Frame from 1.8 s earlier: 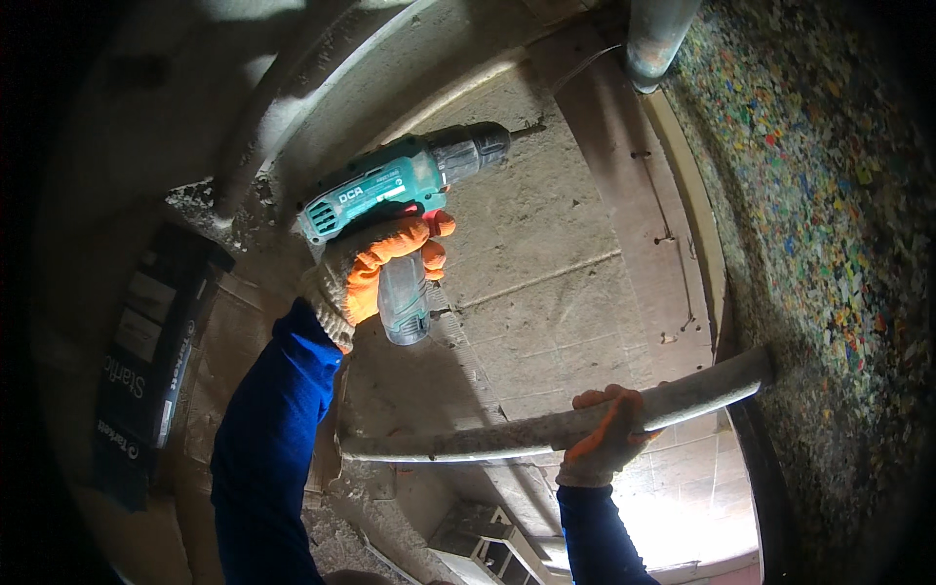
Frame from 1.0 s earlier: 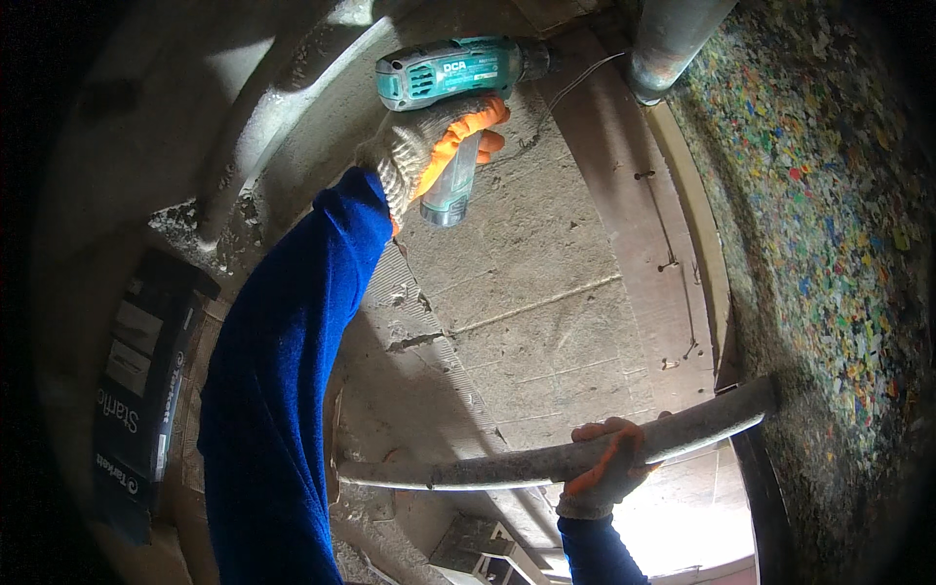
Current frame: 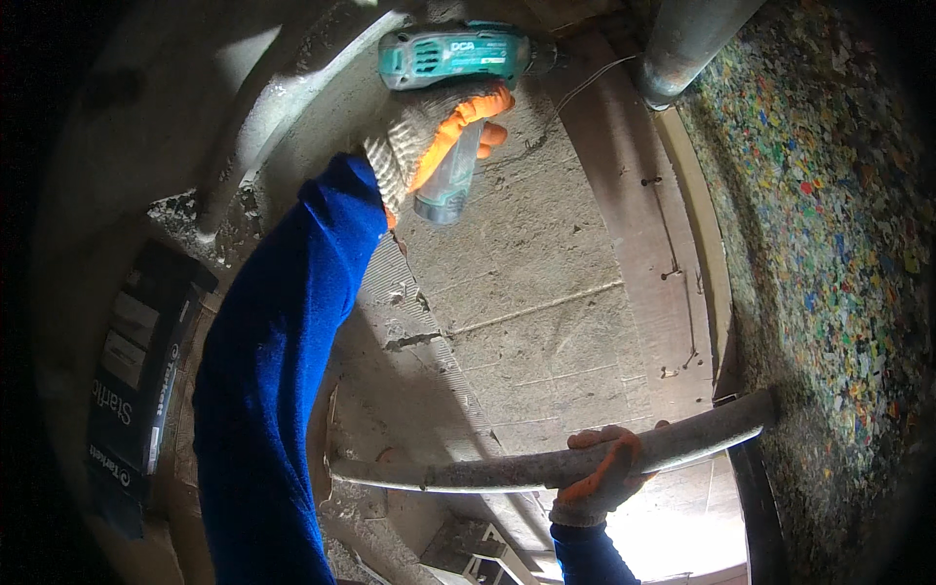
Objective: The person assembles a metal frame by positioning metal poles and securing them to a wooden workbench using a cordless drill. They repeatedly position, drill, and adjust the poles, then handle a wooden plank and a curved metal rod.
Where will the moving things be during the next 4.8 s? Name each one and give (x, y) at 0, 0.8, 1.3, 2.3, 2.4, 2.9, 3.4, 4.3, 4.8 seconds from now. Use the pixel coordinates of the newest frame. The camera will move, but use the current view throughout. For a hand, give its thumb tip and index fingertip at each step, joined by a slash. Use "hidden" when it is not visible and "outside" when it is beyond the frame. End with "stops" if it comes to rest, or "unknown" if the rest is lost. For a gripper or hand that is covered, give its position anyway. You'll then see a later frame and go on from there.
teal cordless drill: (459, 70) (456, 56) (439, 100) (281, 307) (258, 361) (251, 505) (280, 536) (367, 570) (559, 522)
left hand: (505, 101)/(504, 100) (500, 93)/(489, 91) (475, 125)/(478, 127) (301, 332)/(311, 314) (268, 387)/(280, 353) (264, 525)/(268, 507) (293, 559)/(287, 542) outside/(372, 564) (539, 507)/(575, 534)
right hand: (630, 435)/(659, 423) (633, 437)/(659, 420) (630, 435)/(663, 424) (630, 437)/(651, 420) (630, 435)/(639, 431) (632, 431)/(659, 425) (630, 441)/(661, 417) (625, 421)/(653, 388) (643, 461)/(679, 443)

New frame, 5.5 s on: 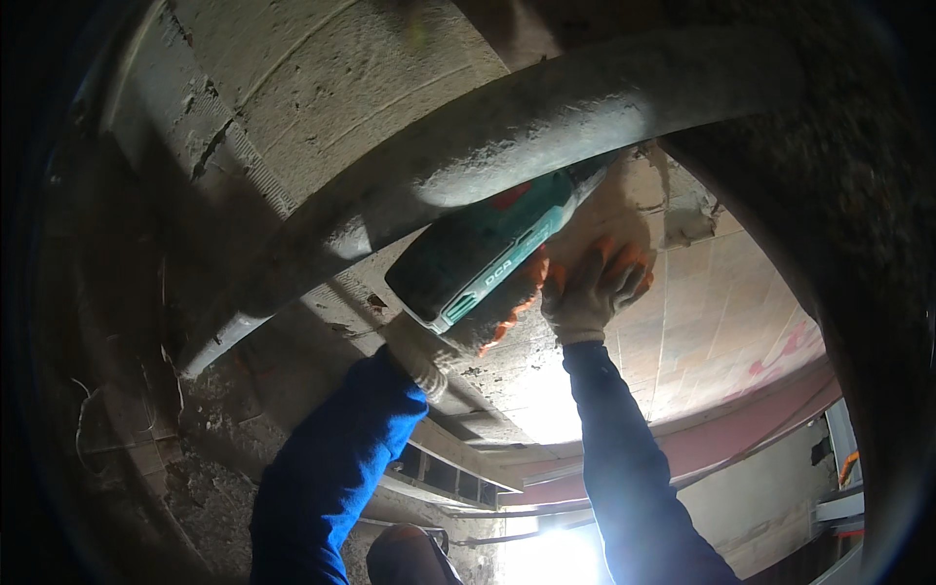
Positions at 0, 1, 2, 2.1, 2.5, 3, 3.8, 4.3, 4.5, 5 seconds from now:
teal cordless drill: (490, 246) (510, 245) (499, 259) (502, 256) (511, 254) (507, 252) (548, 260) (540, 258) (558, 260) (576, 267)
left hand: (480, 216)/(552, 233) (589, 283)/(602, 276) (500, 275)/(566, 249) (495, 274)/(560, 249) (518, 274)/(589, 246) (529, 280)/(573, 262) (588, 286)/(587, 234) (568, 274)/(558, 209) (559, 270)/(551, 200) (580, 269)/(567, 186)

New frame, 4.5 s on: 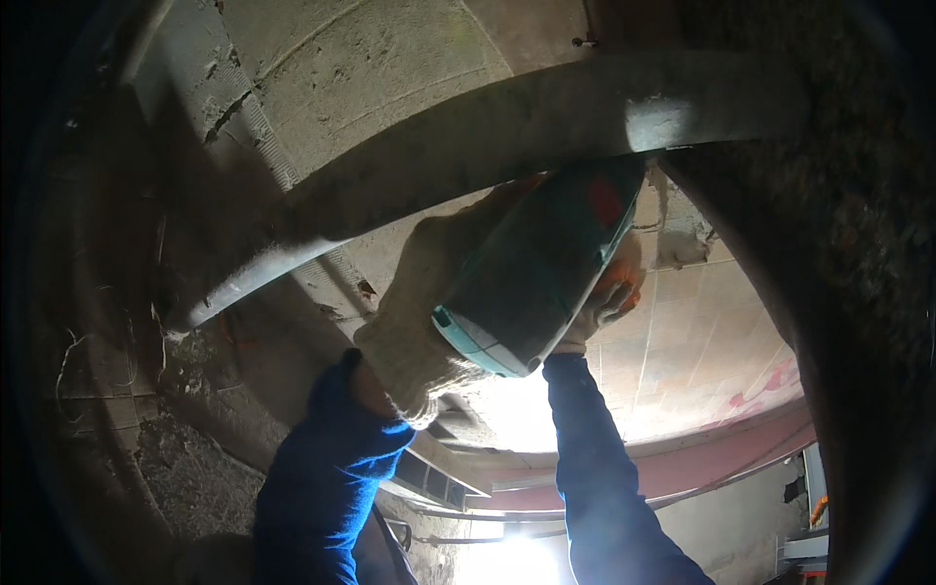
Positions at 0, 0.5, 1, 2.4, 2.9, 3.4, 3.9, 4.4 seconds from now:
teal cordless drill: (544, 263) (560, 272) (556, 271) (506, 267) (453, 384) (422, 454) (404, 500) (420, 475)
long steel crowbar: hidden hidden hidden hidden (355, 511) (355, 511) (355, 511) (308, 492)
left hand: (544, 273)/(545, 204) (564, 274)/(561, 193) (542, 265)/(548, 180) (481, 247)/(504, 214) (426, 329)/(450, 319) (391, 444)/(394, 422) (387, 502)/(378, 498) (420, 479)/(414, 478)
right hand: (540, 277)/(598, 257) (537, 277)/(592, 254) (541, 275)/(593, 255) (537, 276)/(594, 254) (555, 248)/(598, 229) unknown

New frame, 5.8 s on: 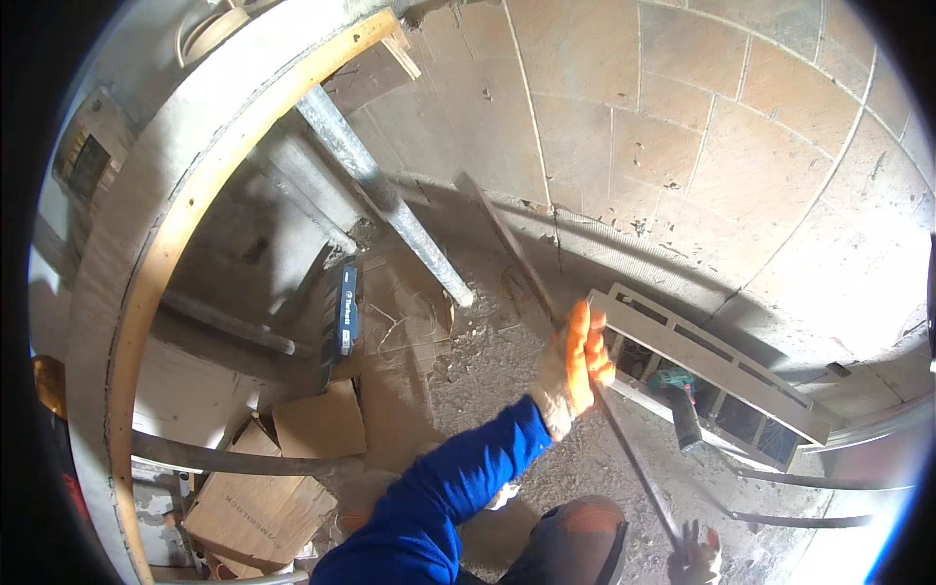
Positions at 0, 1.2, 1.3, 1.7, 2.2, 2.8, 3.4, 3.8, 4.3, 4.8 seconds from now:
long steel crowbar: (588, 373) (482, 323) (497, 310) (591, 145) (436, 331) (590, 200) (659, 111) (358, 327) (652, 161) (630, 159)
left hand: (579, 311)/(597, 333) (441, 119)/(421, 156) (448, 118)/(428, 157) (478, 68)/(477, 84) (451, 289)/(428, 317) (610, 143)/(613, 200) (671, 73)/(676, 92) (391, 258)/(355, 289) (672, 117)/(675, 129) (670, 134)/(664, 145)
right hand: (674, 550)/(677, 539) (620, 544)/(625, 540) (638, 538)/(642, 534) (741, 217)/(763, 227) outside (784, 527)/(798, 497) (873, 338)/(884, 310) outside (839, 319)/(840, 303) (842, 369)/(848, 375)

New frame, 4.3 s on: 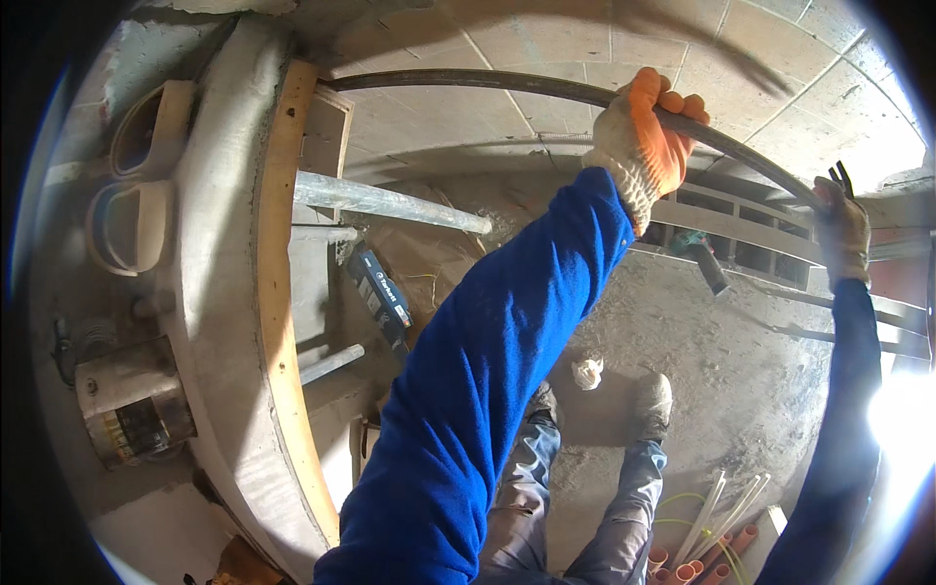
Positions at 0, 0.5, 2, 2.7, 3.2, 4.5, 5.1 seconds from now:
long steel crowbar: (636, 108) (624, 129) (498, 299) (385, 333) (483, 271) (605, 175) (641, 261)
left hand: (650, 71)/(655, 83) (659, 104)/(656, 118) (550, 286)/(567, 285) (445, 353)/(458, 351) (530, 266)/(544, 268) (633, 137)/(665, 153) (669, 229)/(692, 234)
right hand: (820, 191)/(819, 177) (827, 243)/(833, 244) (645, 464)/(650, 449) (520, 515)/(520, 499) (618, 398)/(613, 374) (785, 321)/(787, 295) (785, 396)/(781, 376)

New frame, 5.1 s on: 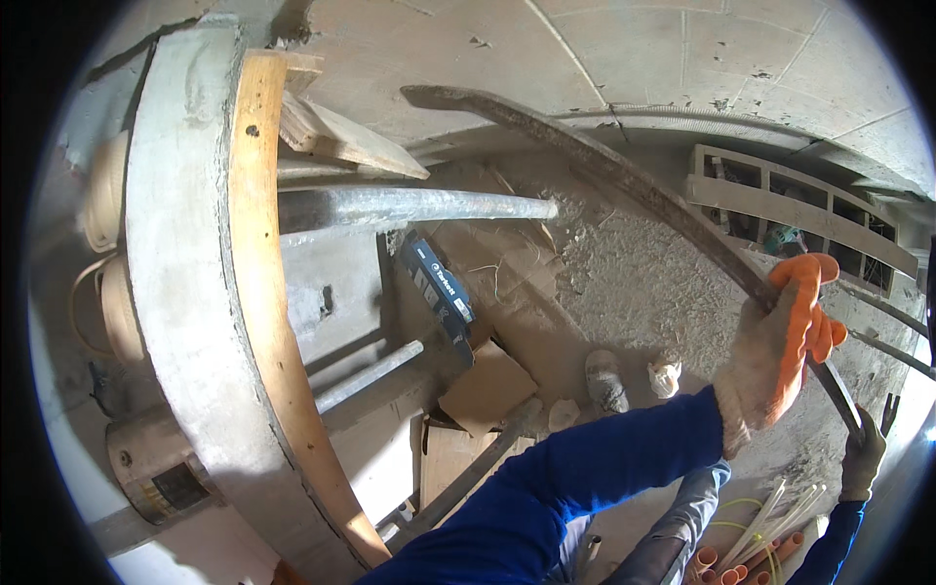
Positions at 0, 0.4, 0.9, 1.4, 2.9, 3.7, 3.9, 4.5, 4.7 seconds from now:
long steel crowbar: (739, 271) (641, 271) (488, 390) (659, 381) (697, 353) (700, 360) (718, 399) (738, 376) (743, 381)
plywood plank: (344, 139) (344, 139) (344, 139) (344, 139) (700, 208) (698, 370) (713, 423) outside outside
left hand: (802, 270)/(820, 271) (552, 150)/(594, 142) (468, 318)/(506, 308) (710, 402)/(719, 394) (641, 191)/(656, 193) (682, 398)/(713, 364) (685, 423)/(697, 386) (517, 552)/(493, 524) (498, 581)/(479, 545)
right hand: (860, 430)/(860, 406) (793, 389)/(793, 347) (606, 543)/(613, 509) (746, 520)/(751, 507) (746, 494)/(751, 497) (740, 485)/(742, 486) (741, 489)/(743, 489) (798, 476)/(801, 463) (803, 485)/(805, 475)

